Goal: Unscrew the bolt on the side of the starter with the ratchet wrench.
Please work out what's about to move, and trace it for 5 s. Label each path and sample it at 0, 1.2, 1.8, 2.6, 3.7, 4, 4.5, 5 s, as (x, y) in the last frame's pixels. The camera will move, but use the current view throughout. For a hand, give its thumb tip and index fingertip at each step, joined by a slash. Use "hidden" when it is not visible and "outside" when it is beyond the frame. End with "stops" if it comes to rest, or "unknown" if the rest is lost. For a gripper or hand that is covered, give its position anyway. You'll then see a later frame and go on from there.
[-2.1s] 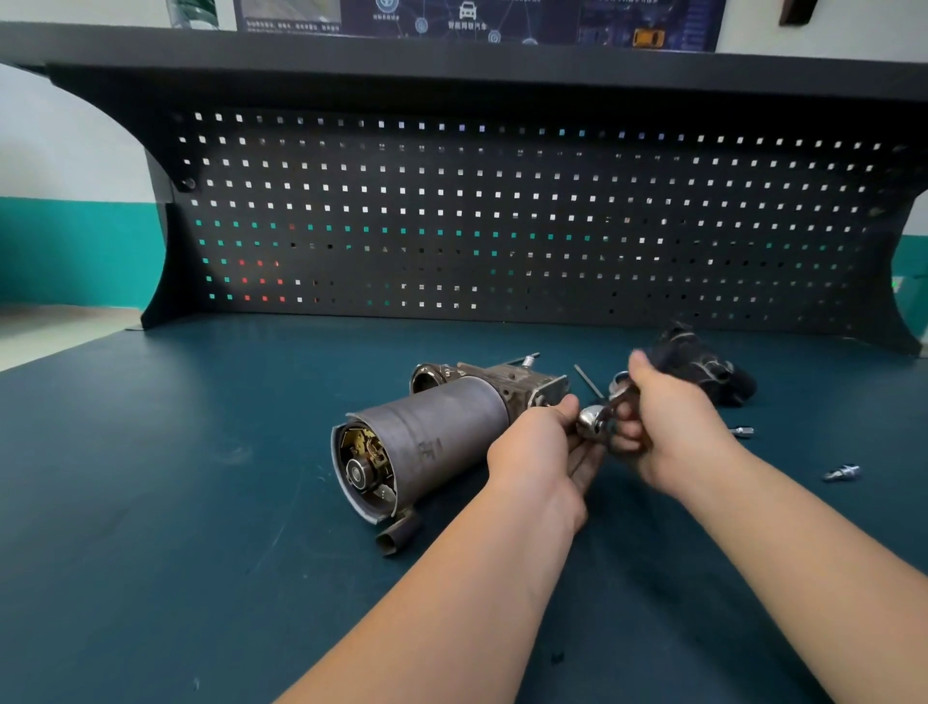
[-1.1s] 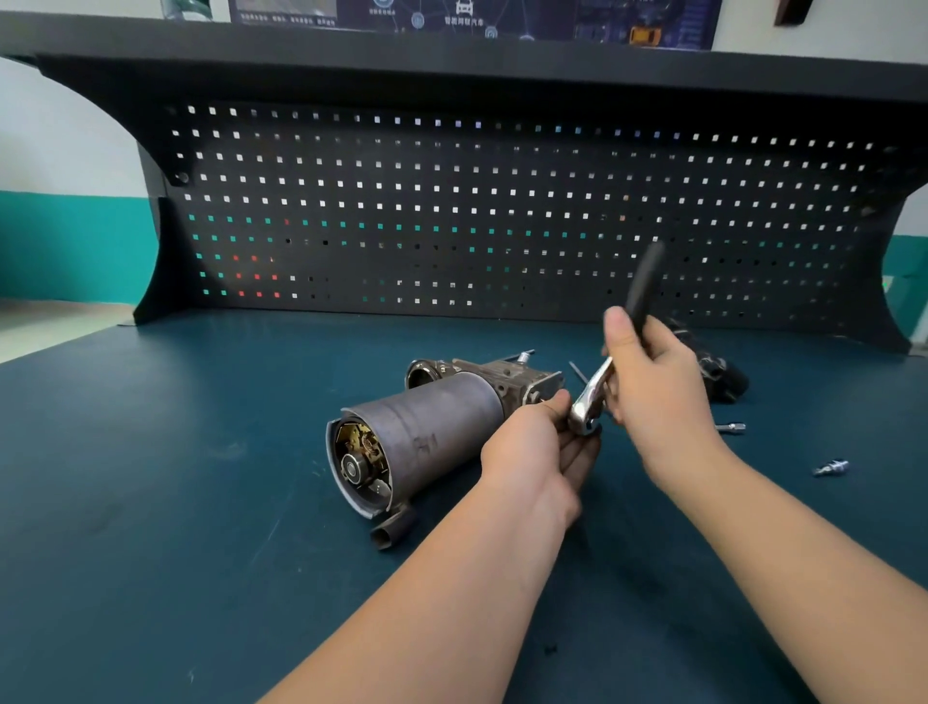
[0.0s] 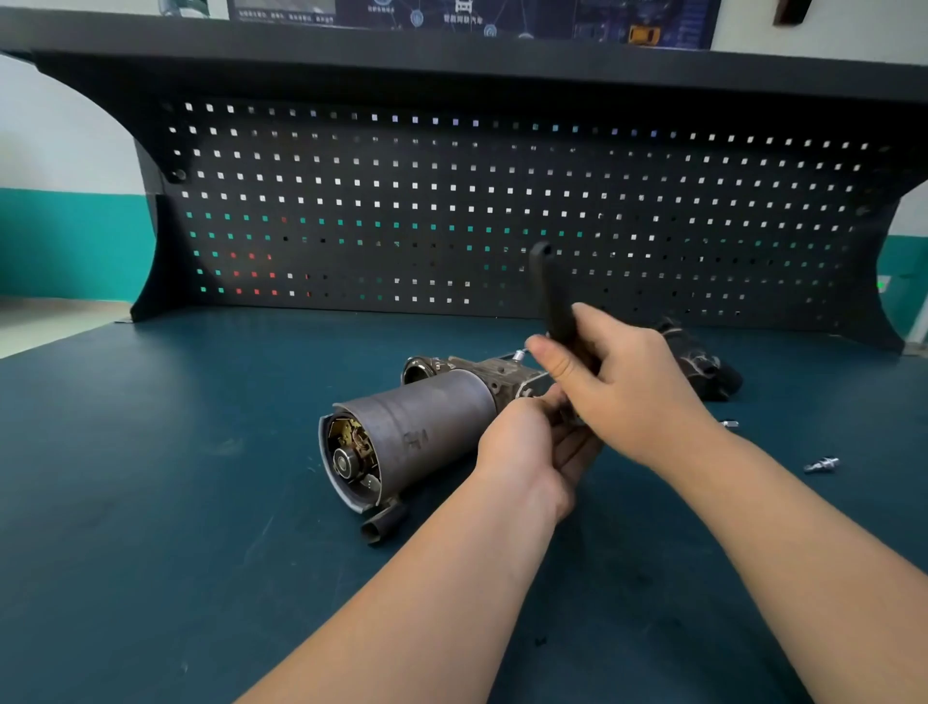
ratchet wrench with black handle: (563, 334) (577, 340) (565, 324) (531, 363) (614, 403) (577, 327) (613, 411) (607, 336)
left hand: (567, 400)/(588, 391) (579, 393)/(593, 393) (571, 402)/(581, 397) (539, 384)/(565, 376) (574, 401)/(581, 412) (577, 391)/(593, 400) (575, 397)/(587, 411) (581, 399)/(595, 410)
right hand: (531, 337)/(559, 360) (542, 338)/(562, 365) (528, 334)/(556, 361) (508, 369)/(523, 373) (615, 366)/(610, 388) (545, 330)/(567, 360) (607, 374)/(609, 395) (588, 314)/(579, 348)

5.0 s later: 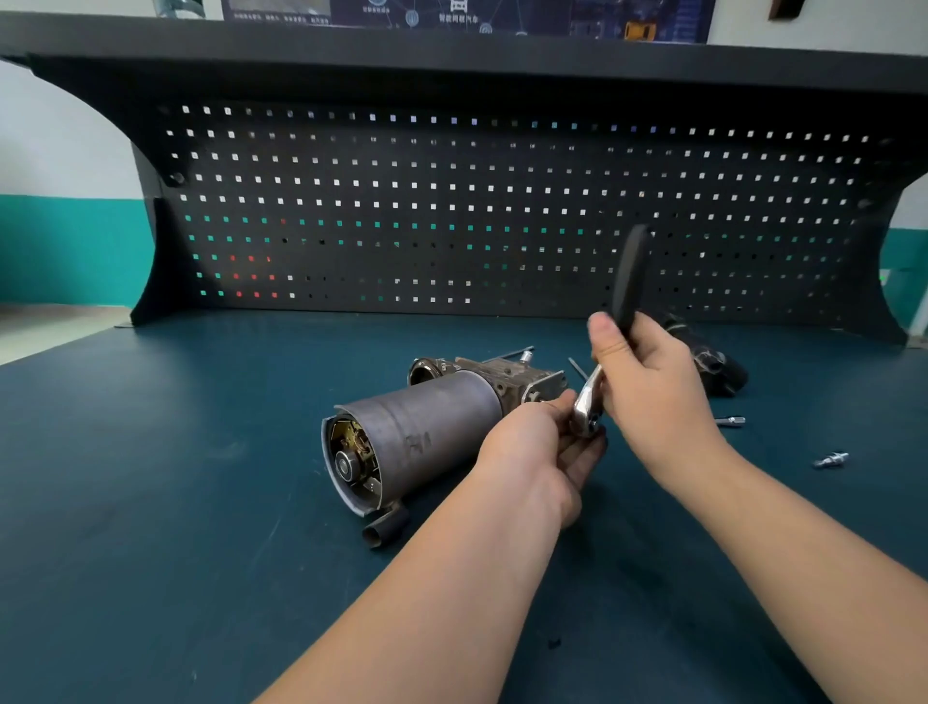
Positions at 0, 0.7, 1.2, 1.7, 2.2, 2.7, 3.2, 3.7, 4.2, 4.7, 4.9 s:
ratchet wrench with black handle: (613, 334) (593, 333) (619, 334) (617, 420) (622, 335) (580, 327) (618, 418) (595, 334) (779, 305) (820, 352) (805, 353)
small cover bolt: hidden (533, 398) (534, 398) (535, 397) (535, 397) hidden hidden hidden (593, 389) hidden hidden
left hand: (588, 397)/(601, 408) (586, 394)/(598, 407) (589, 389)/(601, 408) (578, 408)/(584, 410) (579, 401)/(586, 408) (578, 388)/(595, 396) (564, 387)/(570, 404) (579, 410)/(594, 396) (595, 393)/(606, 416) (607, 400)/(612, 402) (608, 398)/(611, 400)
right hand: (594, 311)/(586, 346) (564, 332)/(573, 364) (597, 312)/(597, 350) (606, 390)/(612, 404) (600, 313)/(599, 354) (550, 336)/(564, 360) (609, 386)/(610, 402) (554, 331)/(578, 378) (755, 280)/(736, 320) (790, 336)/(762, 354) (776, 333)/(749, 350)

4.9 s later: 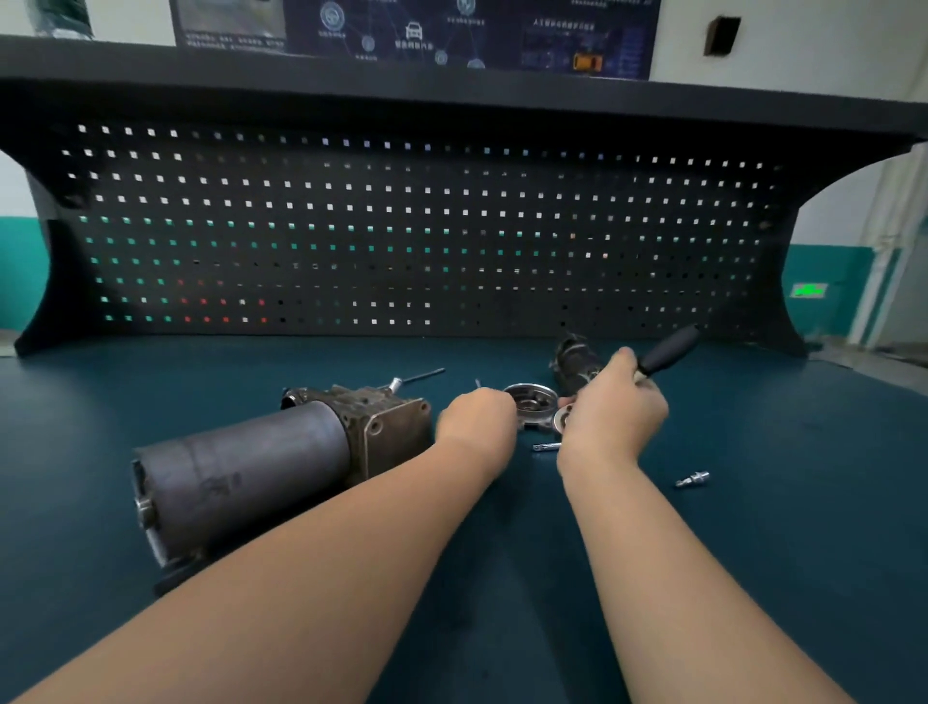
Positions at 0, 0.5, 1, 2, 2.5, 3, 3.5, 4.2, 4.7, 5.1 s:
ratchet wrench with black handle: (626, 377) (512, 435) (573, 479) (590, 469) (590, 469) (590, 469) (590, 469) (590, 469) (590, 469) (554, 457)
gray cylindrical starter motor: (278, 462) (304, 455) (290, 459) (221, 511) (297, 452) (400, 415) (411, 398) (341, 449) (357, 452) (353, 445)
left hand: (486, 423)/(493, 424) (337, 485)/(273, 401) (264, 516)/(272, 421) (144, 601)/(253, 451) unknown
right hand: (625, 355)/(598, 373) (493, 400)/(484, 418) (579, 448)/(587, 454) (245, 566)/(272, 432) (290, 458)/(347, 412) (403, 417)/(400, 395) (412, 402)/(401, 393) (414, 371)/(423, 374) (529, 432)/(535, 431) (547, 474)/(531, 461)

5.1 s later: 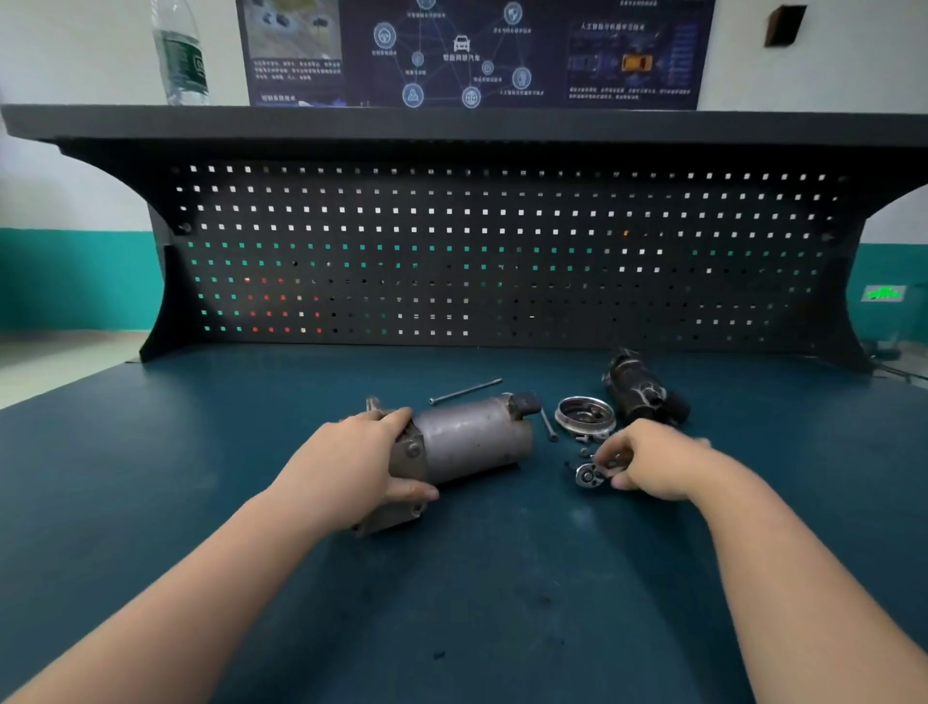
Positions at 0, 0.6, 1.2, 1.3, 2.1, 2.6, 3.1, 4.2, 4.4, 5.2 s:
ratchet wrench with black handle: (616, 467) (476, 445) (488, 445) (480, 453) (490, 418) (484, 421) (463, 398) (493, 406) (511, 457) (509, 444)
small cover bolt: (413, 449) (413, 449) (413, 449) (413, 449) (416, 446) (413, 445) (409, 444) (428, 445) (446, 443) (440, 444)
left hand: (443, 488)/(415, 407) (449, 493)/(440, 400) (445, 424)/(475, 460) (457, 451)/(480, 468) (457, 449)/(470, 457) (432, 450)/(447, 486) (375, 398)/(387, 397) (472, 446)/(495, 462) (474, 445)/(496, 466) (482, 456)/(495, 462)
right hand: (605, 482)/(592, 470) (459, 455)/(434, 441) (477, 464)/(460, 456) (468, 480)/(460, 476) (494, 377)/(513, 386) (490, 374)/(518, 399) (477, 350)/(495, 368) (506, 363)/(516, 366) (539, 423)/(527, 427) (528, 411)/(531, 418)

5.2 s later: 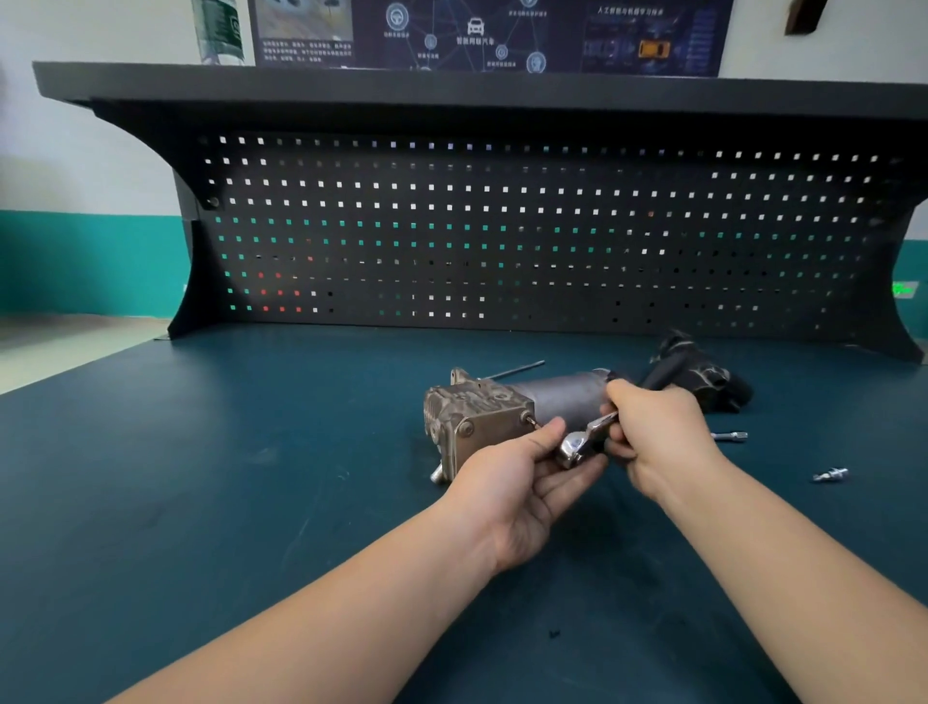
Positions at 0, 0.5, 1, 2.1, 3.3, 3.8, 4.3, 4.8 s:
ratchet wrench with black handle: (616, 414) (571, 357) (605, 367) (620, 401) (502, 382) (618, 376) (595, 360) (582, 351)
left hand: (574, 428)/(587, 436) (562, 421)/(584, 428) (566, 408)/(581, 428) (571, 415)/(592, 436) (536, 411)/(560, 405) (571, 419)/(587, 437) (560, 417)/(575, 424) (562, 402)/(581, 438)
right hand: (612, 384)/(620, 391) (544, 337)/(549, 318) (602, 316)/(599, 343) (627, 358)/(621, 376) (477, 387)/(476, 322) (622, 329)/(609, 351) (589, 316)/(592, 341) (564, 317)/(556, 316)

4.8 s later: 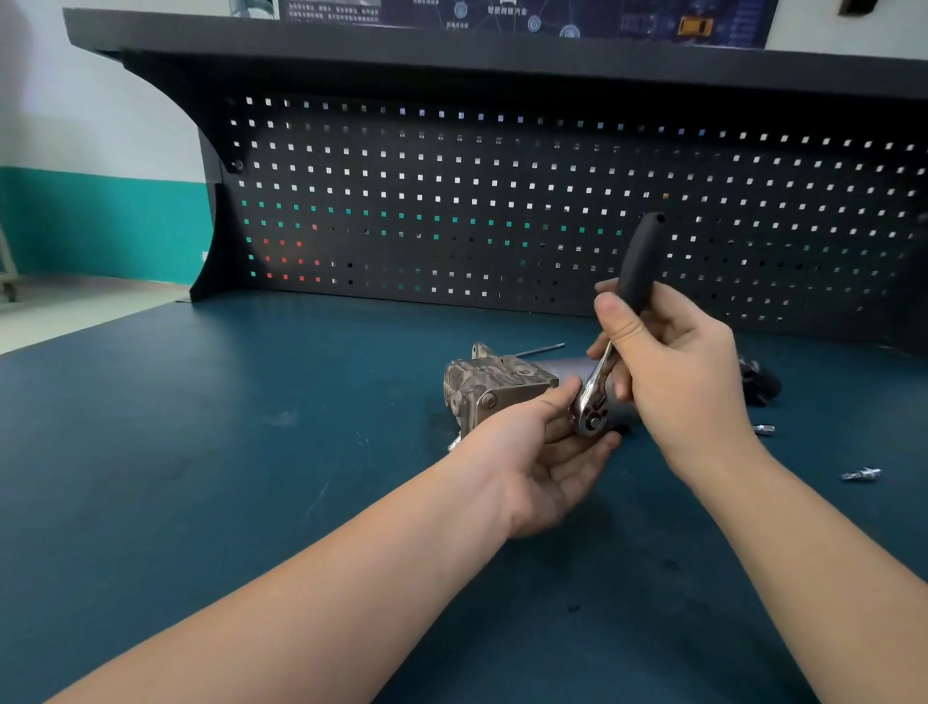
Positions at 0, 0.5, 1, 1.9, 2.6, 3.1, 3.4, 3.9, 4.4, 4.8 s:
ratchet wrench with black handle: (621, 327) (574, 319) (629, 331) (626, 330) (646, 365) (646, 387) (643, 345) (656, 383) (617, 330) (638, 418)
left hand: (593, 380)/(610, 417) (576, 413)/(596, 411) (585, 399)/(604, 421) (591, 390)/(608, 419) (582, 394)/(599, 422) (588, 396)/(601, 418) (593, 392)/(607, 422) (584, 395)/(596, 417) (587, 396)/(601, 415) (588, 402)/(595, 419)
right hand: (604, 290)/(595, 289) (544, 305)/(547, 302) (621, 282)/(628, 281) (618, 282)/(613, 302) (662, 308)/(645, 331) (663, 346)/(645, 364) (642, 294)/(620, 324) (669, 342)/(645, 363) (599, 290)/(594, 328) (663, 390)/(644, 394)

